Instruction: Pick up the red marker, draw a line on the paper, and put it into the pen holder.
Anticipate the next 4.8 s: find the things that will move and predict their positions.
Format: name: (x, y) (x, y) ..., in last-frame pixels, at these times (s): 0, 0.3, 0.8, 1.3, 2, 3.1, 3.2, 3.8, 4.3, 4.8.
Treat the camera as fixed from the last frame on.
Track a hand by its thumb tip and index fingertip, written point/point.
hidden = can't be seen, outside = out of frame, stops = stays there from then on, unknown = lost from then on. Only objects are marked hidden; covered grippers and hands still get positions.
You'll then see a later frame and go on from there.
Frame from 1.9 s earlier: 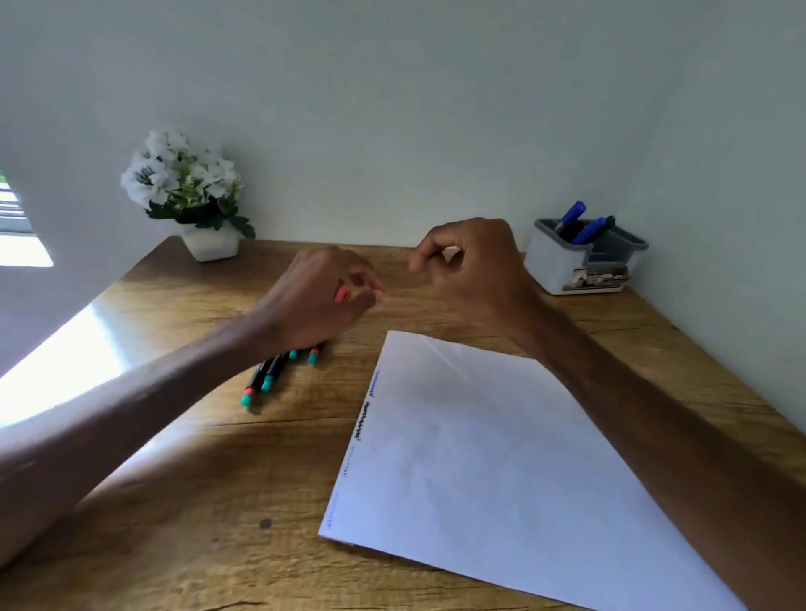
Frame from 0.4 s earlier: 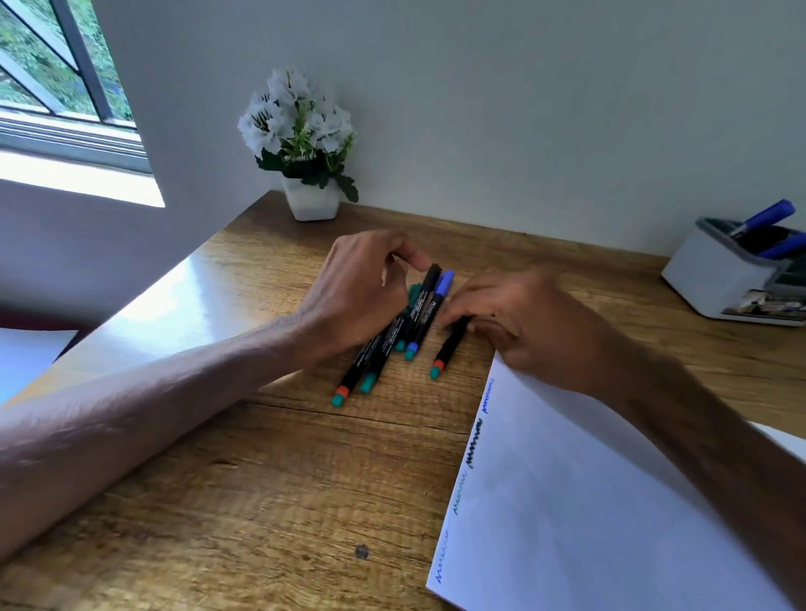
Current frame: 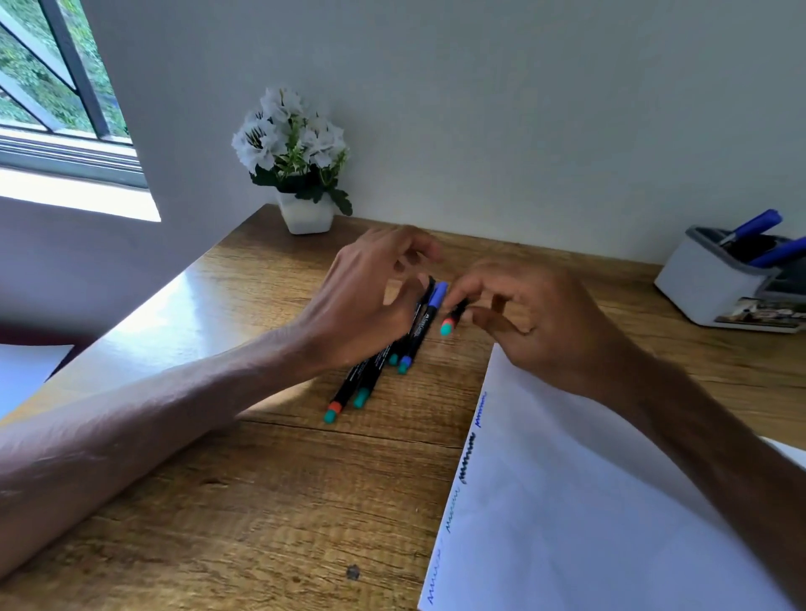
red thin marker: (458, 311) (494, 282) (493, 305) (498, 304) (517, 279) (634, 370) (620, 394) (603, 370) (598, 378) (594, 374)
red marker cap: hidden (451, 296) (447, 297) (461, 300) (443, 267) (480, 324) (481, 326) (481, 332) stops
left hand: (416, 278)/(440, 251) (456, 300)/(464, 264) (461, 295)/(462, 275) (480, 300)/(466, 286) (446, 277)/(438, 264) (507, 431)/(490, 346) (514, 440)/(500, 347) (523, 456)/(505, 345) (530, 456)/(504, 347) (527, 457)/(495, 353)
right hand: (469, 311)/(452, 303) (475, 304)/(482, 281) (493, 317)/(485, 296) (472, 302)/(465, 299) (527, 263)/(521, 272) (580, 354)/(536, 351) (559, 394)/(528, 379) (518, 393)/(514, 400) (510, 406)/(510, 413) (510, 397)/(508, 404)

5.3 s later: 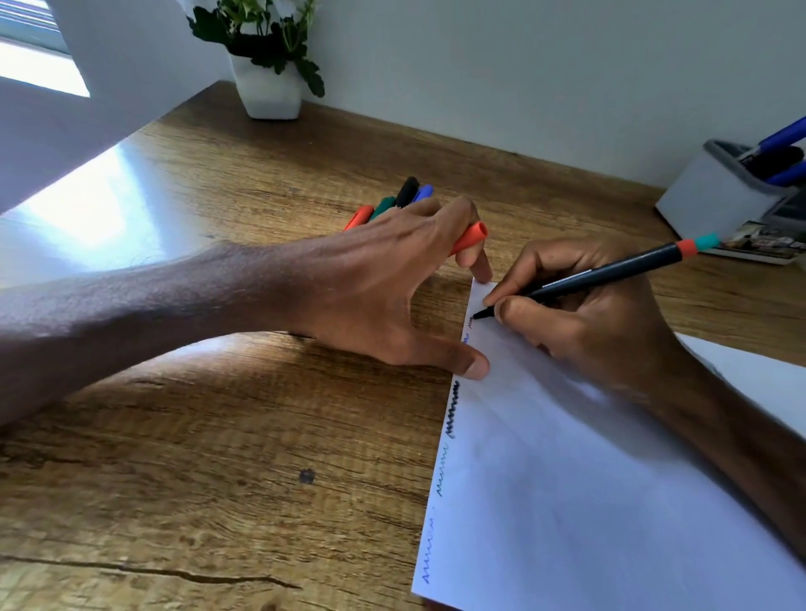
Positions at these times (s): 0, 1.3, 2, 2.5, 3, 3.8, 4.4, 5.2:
red thin marker: (594, 276) (633, 258) (652, 254) (603, 242) (580, 244) (690, 145) outside outside
red marker cap: (470, 237) (465, 221) (457, 225) (472, 232) (473, 243) (684, 90) outside outside
left hand: (507, 369)/(479, 259) (510, 328)/(473, 248) (468, 228)/(478, 219) (484, 233)/(498, 219) (497, 248)/(513, 241) (560, 253)/(564, 222) (588, 314)/(596, 304) (590, 314)/(594, 307)
right hand: (494, 303)/(491, 310) (527, 271)/(518, 279) (572, 238)/(539, 230) (543, 229)/(538, 226) (517, 247)/(518, 242) (688, 146)/(687, 120) outside outside

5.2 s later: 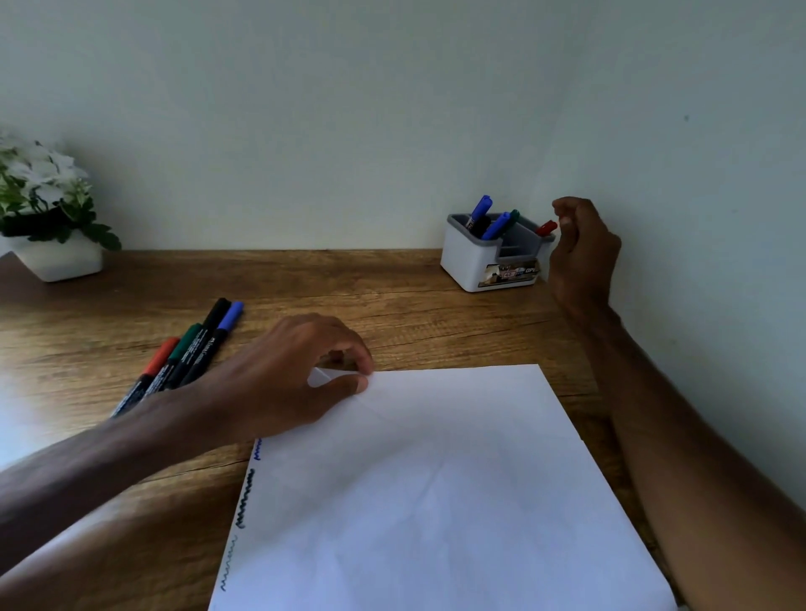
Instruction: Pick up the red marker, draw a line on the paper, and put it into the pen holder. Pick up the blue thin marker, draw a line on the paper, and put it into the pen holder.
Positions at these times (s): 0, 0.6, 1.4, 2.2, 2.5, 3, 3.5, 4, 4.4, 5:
blue thin marker: (213, 344) (213, 344) (213, 344) (297, 303) (329, 279) (351, 290) (337, 338) (376, 316) (386, 286) (360, 345)
blue marker cap: (230, 316) (230, 316) (230, 316) (321, 275) (364, 240) (311, 269) (291, 332) (250, 287) (257, 303) (272, 319)
left hand: (369, 375)/(375, 367) (355, 358)/(366, 345) (223, 336)/(199, 334) (279, 329)/(259, 336) (292, 362)/(273, 348) (312, 390)/(302, 362) (302, 376)/(289, 304) (228, 300)/(218, 318) (287, 413)/(239, 347) (310, 451)/(261, 354)
right hand: (567, 224)/(562, 206) (444, 220)/(427, 224) (303, 368)/(285, 373) (304, 286)/(289, 287) (341, 256)/(325, 254) (313, 282)/(297, 294) (288, 333)/(285, 344) (359, 291)/(332, 298) (323, 291)/(316, 310) (293, 380)/(280, 366)

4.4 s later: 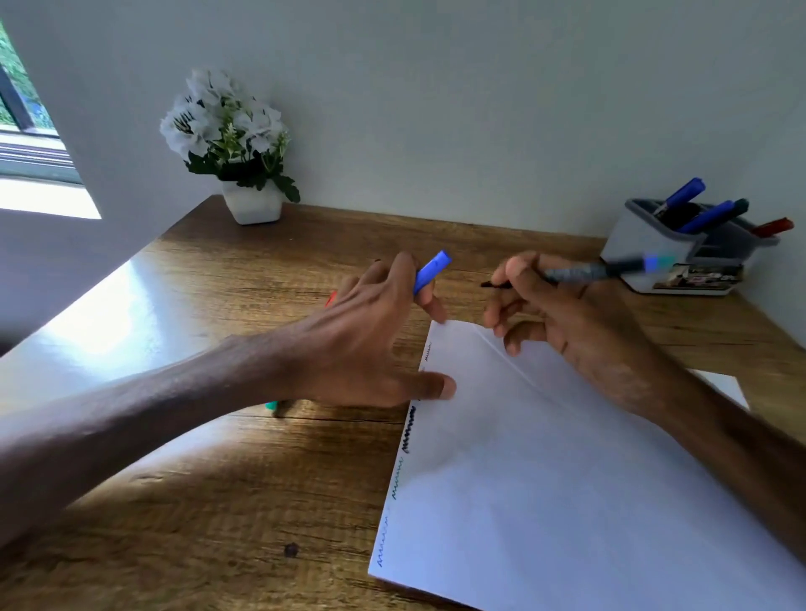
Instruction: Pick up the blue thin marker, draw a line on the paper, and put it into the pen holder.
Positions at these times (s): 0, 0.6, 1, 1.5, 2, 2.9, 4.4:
blue thin marker: (579, 272) (535, 332) (527, 309) (524, 311) (529, 309) (523, 301) (596, 270)
blue marker cap: (431, 270) (444, 288) (440, 291) (436, 290) (436, 291) (432, 291) (442, 260)
left hand: (455, 388)/(421, 312) (483, 433)/(438, 323) (484, 434)/(436, 323) (486, 436)/(437, 322) (485, 436)/(438, 323) (483, 439)/(431, 328) (435, 267)/(407, 303)
right hand: (512, 267)/(494, 287) (465, 356)/(450, 338) (460, 348)/(453, 353) (454, 349)/(455, 360) (454, 355)/(451, 357) (454, 338)/(452, 346) (529, 259)/(509, 258)

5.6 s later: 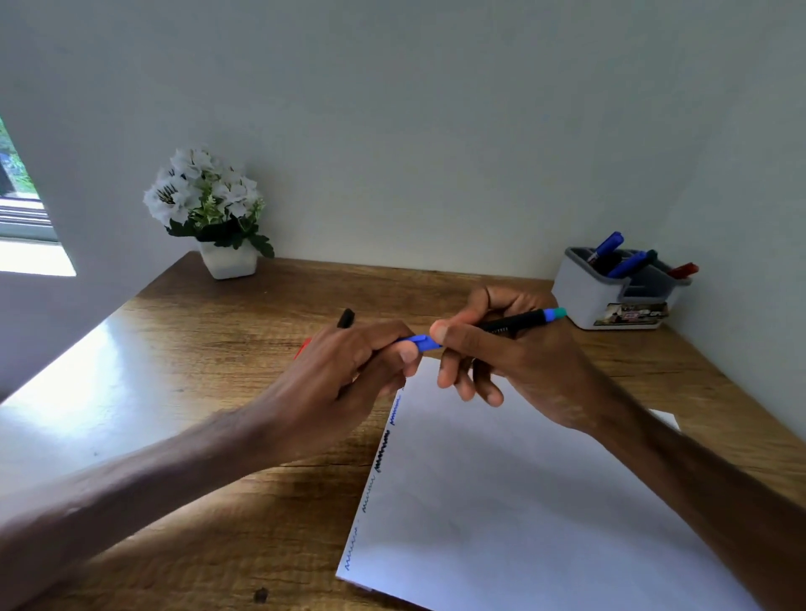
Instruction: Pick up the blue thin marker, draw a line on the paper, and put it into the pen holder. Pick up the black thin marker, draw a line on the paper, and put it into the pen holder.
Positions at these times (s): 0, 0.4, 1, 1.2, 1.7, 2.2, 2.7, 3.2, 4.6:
blue thin marker: (491, 328) (444, 296) (639, 224) (749, 199) (698, 264) stops
blue marker cap: (424, 341) (397, 306) (668, 200) outside (718, 257) stops
black thin marker: (341, 328) (341, 328) (341, 328) (341, 328) (341, 328) (341, 328) (341, 328) (341, 328) (461, 345)
black marker cap: (346, 317) (346, 317) (346, 317) (346, 317) (346, 317) (346, 317) (346, 317) (346, 317) (417, 324)
left hand: (413, 340)/(407, 377) (401, 313)/(403, 334) (505, 369)/(492, 364) (501, 378)/(489, 376) (488, 379)/(488, 385) (483, 369)/(487, 377) (443, 340)/(454, 334) (352, 348)/(329, 333) (417, 346)/(416, 280)
right hand: (447, 327)/(451, 339) (489, 293)/(481, 277) (642, 220)/(664, 178) (767, 195)/outside (722, 267)/(722, 242) (723, 244)/(720, 225) (526, 281)/(512, 280) (430, 378)/(413, 378) (417, 326)/(397, 332)

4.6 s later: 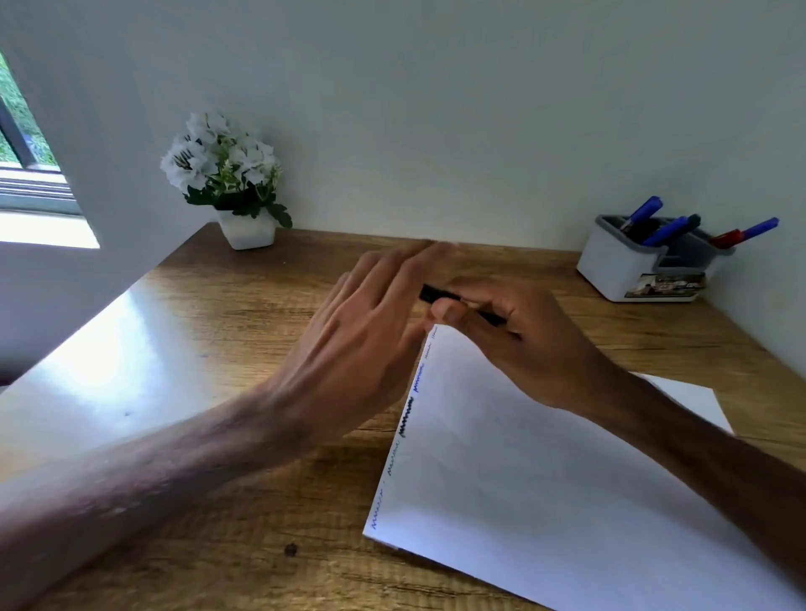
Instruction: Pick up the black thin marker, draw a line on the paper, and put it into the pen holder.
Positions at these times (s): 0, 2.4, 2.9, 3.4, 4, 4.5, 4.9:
black thin marker: (485, 315) hidden hidden hidden (525, 476) (531, 462) (575, 406)
black marker cap: (438, 295) hidden hidden hidden (464, 403) (462, 403) (451, 368)

